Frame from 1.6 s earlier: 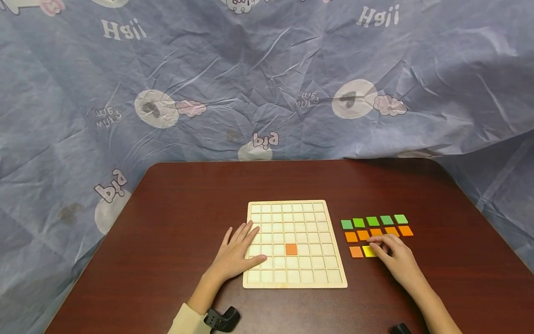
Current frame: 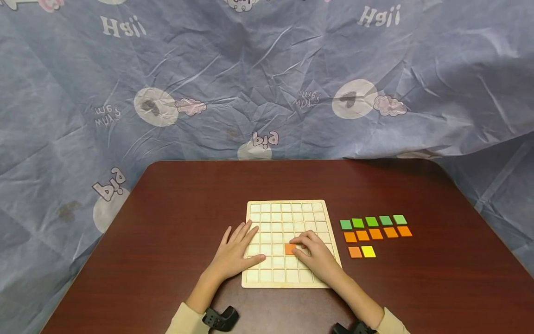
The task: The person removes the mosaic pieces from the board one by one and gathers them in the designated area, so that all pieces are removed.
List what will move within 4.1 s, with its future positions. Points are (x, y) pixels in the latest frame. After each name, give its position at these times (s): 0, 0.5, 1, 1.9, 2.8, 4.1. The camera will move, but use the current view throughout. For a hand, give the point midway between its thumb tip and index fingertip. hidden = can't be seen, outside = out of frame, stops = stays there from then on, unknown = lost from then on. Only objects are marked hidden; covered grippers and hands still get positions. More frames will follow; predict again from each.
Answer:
orange square mosaic tile: (290, 250) (291, 249) (291, 250) (299, 247) (378, 244) (381, 250)
right hand: (297, 248) (296, 249) (297, 248) (303, 245) (383, 241) (385, 245)

